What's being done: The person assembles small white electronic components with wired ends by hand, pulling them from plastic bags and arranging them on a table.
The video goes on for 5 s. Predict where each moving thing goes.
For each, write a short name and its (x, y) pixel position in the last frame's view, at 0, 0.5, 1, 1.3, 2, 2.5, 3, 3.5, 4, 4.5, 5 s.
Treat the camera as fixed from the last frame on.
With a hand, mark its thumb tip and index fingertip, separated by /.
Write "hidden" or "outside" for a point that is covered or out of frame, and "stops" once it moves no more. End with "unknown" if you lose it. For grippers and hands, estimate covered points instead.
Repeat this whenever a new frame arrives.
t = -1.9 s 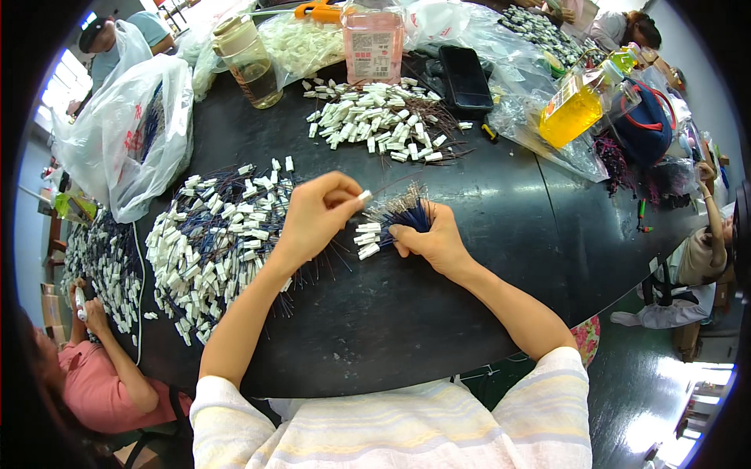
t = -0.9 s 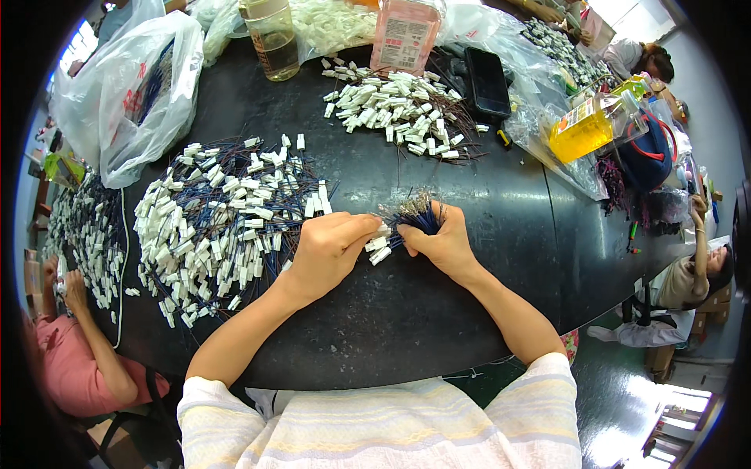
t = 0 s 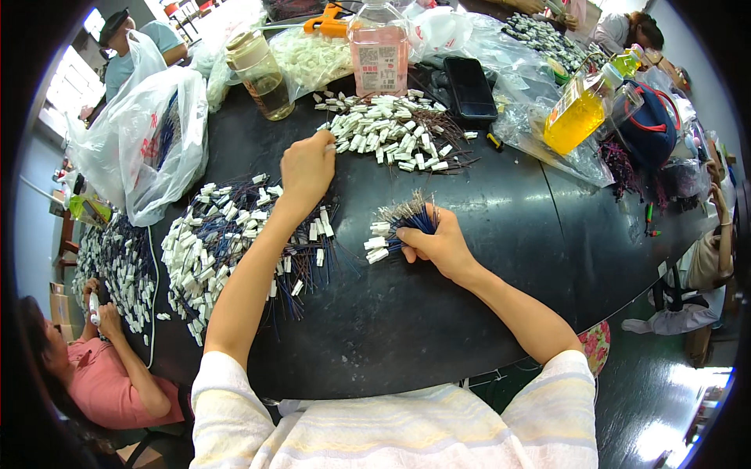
bundle of blue wires: (415, 218) (412, 228) (414, 224) (414, 231) (408, 229) (405, 226) (408, 223) (233, 190) (187, 203) (260, 169) (440, 203)
white connector with brown wire: (332, 145) (357, 227) (376, 237) (375, 239) (377, 236) (354, 237) (361, 233) hidden hidden hidden hidden
white connector with brown wire: hidden hidden hidden hidden hidden (324, 136) (324, 223) (198, 285) hidden hidden hidden
left hand: (332, 148)/(329, 142) (355, 235)/(357, 224) (362, 244)/(365, 232) (362, 245)/(367, 232) (370, 242)/(370, 233) (324, 138)/(318, 133) (327, 227)/(326, 216) (202, 269)/(206, 262) (145, 217)/(166, 208) (160, 207)/(166, 210) (384, 224)/(391, 226)
right hand: (400, 231)/(400, 227) (397, 244)/(399, 237) (397, 238)/(402, 237) (395, 243)/(403, 245) (389, 240)/(396, 243) (389, 237)/(399, 244) (393, 236)/(399, 238) (228, 210)/(235, 212) (181, 215)/(186, 222) (250, 186)/(261, 188) (422, 210)/(426, 208)

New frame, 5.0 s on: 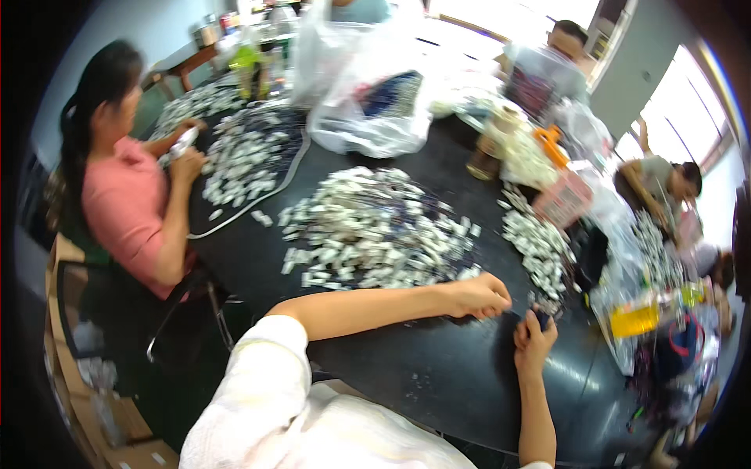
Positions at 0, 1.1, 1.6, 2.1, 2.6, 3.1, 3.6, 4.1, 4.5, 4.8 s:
bundle of blue wires: (542, 314) (518, 324) (529, 323) (529, 324) (515, 319) (516, 314) (520, 319) stops
white connector with brown wire: hidden hidden hidden hidden hidden (503, 229) (486, 284) (491, 296) (490, 298) (488, 306)
left hand: (506, 303)/(505, 308) (486, 312)/(494, 309) (496, 315)/(501, 313) (498, 320)/(505, 311) (495, 317)/(498, 309) (501, 231)/(504, 225) (484, 286)/(486, 283) (486, 298)/(491, 293) (486, 302)/(491, 295) (486, 308)/(490, 303)
right hand: (529, 311)/(531, 311) (504, 322)/(508, 320) (512, 325)/(518, 321) (512, 324)/(516, 323) (505, 317)/(505, 315) stops

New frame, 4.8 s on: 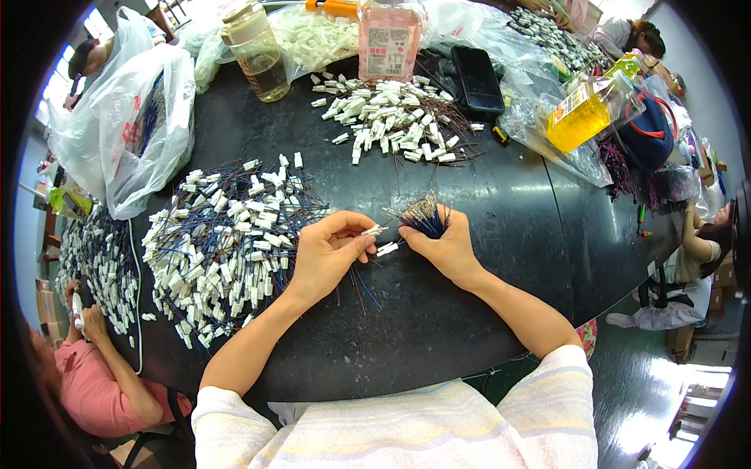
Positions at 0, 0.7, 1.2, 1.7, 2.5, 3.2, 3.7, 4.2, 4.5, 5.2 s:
white connector with brown wire: (372, 232) (378, 233) (380, 236) (381, 245) (382, 242) (381, 248) (379, 243) (377, 237) (381, 232) (380, 241)
white connector with brown wire: hidden hidden (350, 191) (367, 222) (378, 230) (383, 234) (386, 231) (377, 223) (383, 221) (380, 230)
white connector with brown wire: hidden hidden hidden hidden hidden hidden hidden (339, 131) (335, 146) (369, 224)
left hand: (370, 237)/(373, 226) (356, 170)/(353, 162) (338, 196)/(343, 189) (354, 225)/(365, 217) (365, 236)/(376, 226) (373, 241)/(382, 228) (382, 237)/(386, 225) (335, 134)/(337, 123) (332, 150)/(329, 145) (368, 226)/(371, 221)

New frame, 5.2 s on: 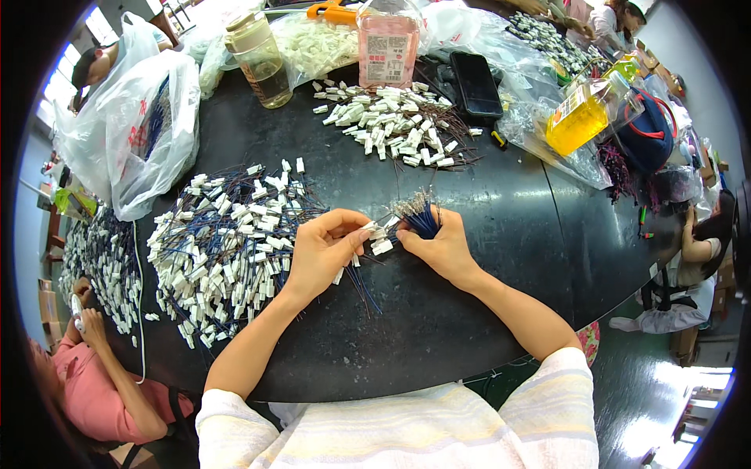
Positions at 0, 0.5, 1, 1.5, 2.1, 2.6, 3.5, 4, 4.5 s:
bundle of blue wires: (420, 217) (421, 219) (415, 223) (419, 226) (422, 225) (419, 222) (432, 230) (448, 196) (448, 203)
white connector with brown wire: (368, 227) (374, 230) (383, 236) (385, 234) (389, 227) (391, 223) stops
left hand: (368, 230)/(370, 224) (367, 235)/(372, 228) (373, 241)/(377, 233) (371, 240)/(377, 231) (372, 243)/(379, 235) (377, 238)/(382, 230) (404, 243)/(410, 246) (173, 234)/(165, 211) (393, 233)/(389, 214)
right hand: (401, 234)/(402, 227) (403, 236)/(404, 229) (401, 236)/(399, 228) (398, 238)/(396, 230) (398, 238)/(398, 234) (397, 233)/(398, 232) (406, 242)/(406, 239) (427, 205)/(424, 204) (423, 215)/(430, 213)

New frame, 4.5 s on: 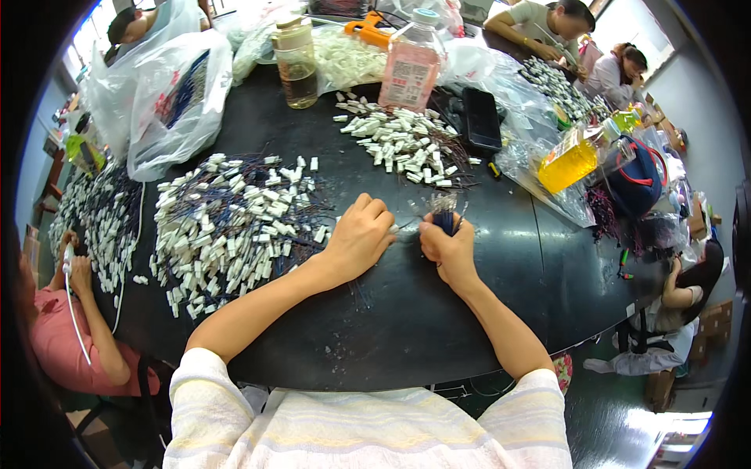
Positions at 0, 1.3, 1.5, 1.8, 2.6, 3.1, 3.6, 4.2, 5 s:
bundle of blue wires: (445, 218) (439, 238) (430, 236) (428, 238) (420, 224) (425, 229) (417, 240) (412, 241) (424, 229)
white connector with brown wire: (394, 229) (375, 232) (375, 235) (379, 240) (387, 233) (386, 247) (383, 256) (378, 257) (386, 248)
white connector with brown wire: hidden hidden hidden hidden (378, 159) (368, 226) (377, 243) (383, 241) (390, 238)
left hand: (391, 238)/(390, 220) (375, 238)/(371, 229) (376, 242)/(375, 231) (378, 246)/(377, 237) (381, 166)/(377, 151) (366, 231)/(370, 224) (374, 248)/(381, 241) (378, 248)/(384, 241) (361, 226)/(360, 223)
right hand: (421, 225)/(427, 225) (413, 241)/(417, 238) (407, 245)/(412, 242) (406, 250)/(410, 247) (406, 231)/(408, 229) (403, 238)/(407, 235) (398, 249)/(402, 242) (396, 247)/(398, 243) (406, 238)/(408, 238)

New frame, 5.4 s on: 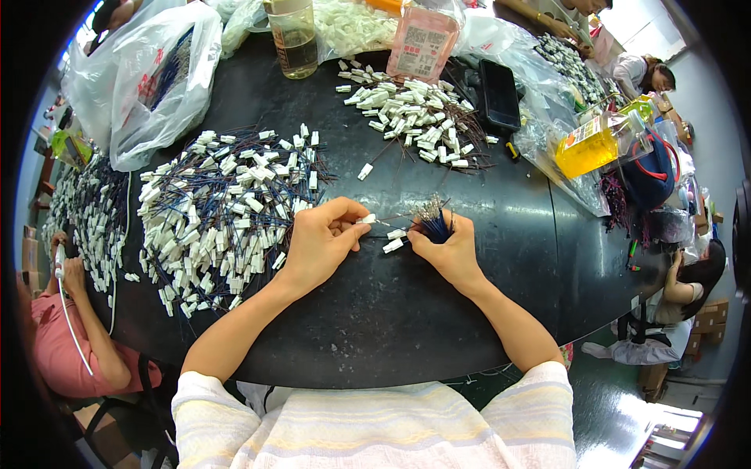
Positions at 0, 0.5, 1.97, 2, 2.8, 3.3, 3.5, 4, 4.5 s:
bundle of blue wires: (433, 224) (435, 224) (430, 216) (430, 214) (440, 205) (432, 217) (432, 221) (431, 226) (436, 215)
white connector with brown wire: (367, 219) (373, 220) (393, 229) (393, 229) hidden hidden hidden hidden hidden
white connector with brown wire: (365, 171) (365, 171) (365, 171) (365, 171) (363, 171) (378, 220) (379, 223) (387, 233) (397, 223)
left hand: (365, 221)/(368, 216) (368, 223)/(374, 217) (386, 227)/(389, 207) (393, 230)/(398, 203) (361, 179)/(356, 160) (378, 226)/(377, 216) (379, 231)/(379, 220) (387, 240)/(388, 231) (396, 184)/(393, 171)
right hand: (412, 234)/(416, 229) (412, 233)/(415, 225) (410, 223)/(410, 225) (410, 223)/(410, 225) (424, 211)/(427, 211) (409, 232)/(414, 231) (409, 236)/(414, 233) (408, 235)/(412, 232) (414, 225)/(418, 231)

